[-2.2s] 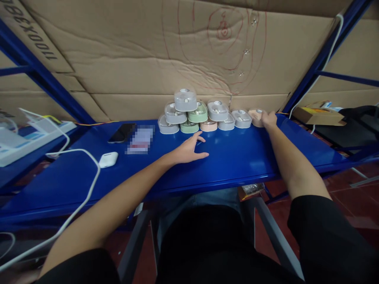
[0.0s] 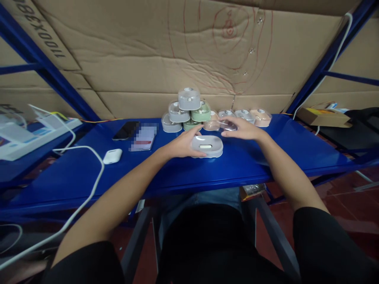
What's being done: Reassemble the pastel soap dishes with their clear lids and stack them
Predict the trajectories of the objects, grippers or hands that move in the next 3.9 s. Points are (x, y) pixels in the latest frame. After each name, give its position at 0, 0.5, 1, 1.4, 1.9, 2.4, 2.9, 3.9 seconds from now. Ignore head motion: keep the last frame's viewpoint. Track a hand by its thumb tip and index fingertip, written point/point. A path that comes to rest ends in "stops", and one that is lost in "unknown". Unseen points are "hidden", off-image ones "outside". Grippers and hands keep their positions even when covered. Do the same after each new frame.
gray soap dish body: (208, 146) (210, 141) (190, 134) (186, 136) (207, 136) (211, 144) (210, 146) (211, 143)
clear lid: (225, 125) (231, 121) (229, 128) (227, 133) (230, 124) (229, 122) (221, 126) (222, 122)
cream soap dish base: (208, 155) (210, 150) (210, 150) (210, 150) (210, 150) (210, 150) (213, 155) (217, 150)
left hand: (207, 157)/(206, 125) (207, 146)/(207, 146) (190, 138)/(182, 140) (185, 147)/(177, 144) (205, 150)/(202, 136) (208, 157)/(208, 142) (207, 158)/(210, 141) (213, 152)/(207, 138)
right hand: (219, 136)/(215, 123) (222, 127)/(221, 119) unknown

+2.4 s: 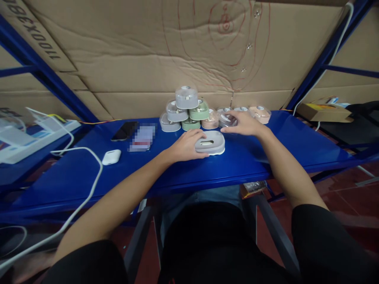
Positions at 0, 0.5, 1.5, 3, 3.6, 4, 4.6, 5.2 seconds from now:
gray soap dish body: (210, 143) (209, 145) (210, 141) (210, 145) (229, 148) (293, 128) (273, 114) (277, 115)
clear lid: (228, 120) (219, 124) (221, 120) (209, 139) (230, 143) (293, 123) (273, 110) (276, 110)
left hand: (208, 156)/(207, 140) (206, 157)/(210, 140) (213, 150)/(207, 137) (204, 158)/(204, 125) (205, 155)/(206, 129) (206, 151)/(205, 130) (206, 150)/(206, 133) (207, 152)/(206, 135)
right hand: (219, 133)/(221, 117) (215, 139)/(213, 119) (214, 133)/(215, 115) (214, 153)/(202, 132) (233, 160)/(225, 135) (289, 127)/(295, 122) (281, 110)/(286, 108) (206, 100)/(216, 87)

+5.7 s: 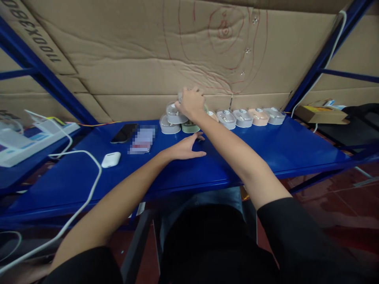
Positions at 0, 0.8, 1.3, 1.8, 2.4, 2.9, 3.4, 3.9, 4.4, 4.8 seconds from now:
gray soap dish body: (185, 98) (204, 147) (209, 147) (210, 142) (191, 136) (187, 138) (203, 137) (213, 152) (213, 153) (211, 147)
clear lid: (184, 93) (204, 142) (231, 120) (230, 128) (228, 135) (234, 137) (235, 139) (232, 137) (232, 138) (229, 135)
cream soap dish base: hidden hidden (211, 157) (209, 152) (209, 152) (209, 157) (213, 162) (213, 162) (218, 164) (216, 157)
left hand: (207, 155)/(207, 136) (202, 156)/(204, 134) (205, 158)/(209, 143) (205, 146)/(206, 147) (191, 143)/(185, 140) (186, 149)/(180, 143) (201, 151)/(196, 142) (211, 163)/(209, 143) (207, 167)/(211, 144) (203, 160)/(212, 146)
right hand: (178, 103)/(186, 93) (207, 159)/(198, 135) (224, 126)/(222, 118) (227, 139)/(226, 130) (223, 149)/(218, 131) (213, 172)/(201, 147) (225, 133)/(227, 128) (224, 137)/(226, 135) (225, 139)/(227, 135) (228, 146)/(226, 132)

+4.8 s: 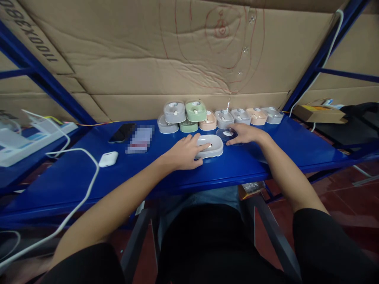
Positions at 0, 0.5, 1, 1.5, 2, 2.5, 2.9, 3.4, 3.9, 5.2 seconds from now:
gray soap dish body: (208, 146) (210, 147) (209, 145) (206, 145) (205, 145) (206, 146) (206, 146) (219, 150) (295, 116) (268, 108)
clear lid: (227, 134) (214, 135) (209, 140) (206, 141) (205, 140) (206, 141) (205, 141) (220, 145) (295, 112) (268, 102)
left hand: (201, 159)/(210, 145) (209, 159)/(202, 124) (208, 158)/(201, 125) (206, 158)/(204, 134) (204, 157)/(205, 134) (205, 161)/(203, 130) (205, 160)/(204, 134) (201, 160)/(202, 141) (203, 158)/(202, 145) (204, 157)/(203, 144)
right hand: (226, 145)/(224, 131) (213, 149)/(207, 127) (209, 153)/(201, 132) (205, 155)/(198, 133) (204, 154)/(199, 133) (205, 155)/(200, 133) (205, 155)/(198, 134) (224, 163)/(212, 136) (288, 121)/(300, 109) (190, 115)/(199, 106)

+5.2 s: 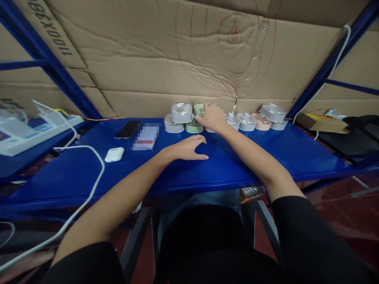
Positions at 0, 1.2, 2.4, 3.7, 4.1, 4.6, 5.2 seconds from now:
green soap dish body: (200, 110) (214, 148) (197, 135) (199, 139) (199, 138) (222, 151) (220, 151)
clear lid: (200, 106) (215, 139) (231, 135) (234, 138) (232, 138) (236, 137) (235, 136)
cream soap dish base: hidden hidden (221, 154) (221, 154) (220, 157) (223, 163) (223, 162)
left hand: (208, 159)/(207, 145) (211, 161)/(210, 129) (196, 143)/(190, 140) (198, 147)/(194, 132) (198, 150)/(196, 129) (219, 164)/(218, 142) (217, 167)/(216, 146)
right hand: (196, 116)/(205, 108) (216, 152)/(207, 131) (234, 149)/(227, 132) (228, 137)/(227, 129) (219, 158)/(212, 145) (228, 143)/(227, 133) (228, 148)/(225, 133)

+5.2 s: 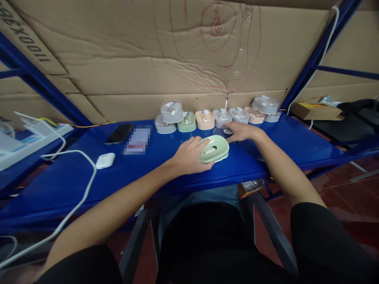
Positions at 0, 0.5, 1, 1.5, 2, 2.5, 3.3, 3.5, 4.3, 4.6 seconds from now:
green soap dish body: (213, 148) (208, 145) (209, 146) (210, 148) (207, 146) (205, 143) (247, 96) (246, 103) (246, 106) (242, 105)
clear lid: (229, 132) (229, 131) (225, 125) (211, 139) (207, 141) (206, 137) (246, 92) (246, 99) (246, 101) (242, 100)
left hand: (212, 164)/(210, 143) (207, 156)/(204, 141) (209, 160)/(207, 142) (210, 163)/(202, 127) (207, 160)/(203, 134) (204, 154)/(199, 132) (197, 140)/(195, 124) (198, 143)/(198, 128) (198, 144)/(199, 132) (197, 143)/(198, 132)
right hand: (223, 144)/(220, 130) (222, 144)/(221, 131) (222, 138)/(222, 122) (211, 153)/(200, 132) (207, 156)/(198, 134) (209, 155)/(199, 130) (240, 105)/(254, 89) (241, 108)/(253, 98) (243, 110)/(256, 103) (233, 108)/(242, 99)

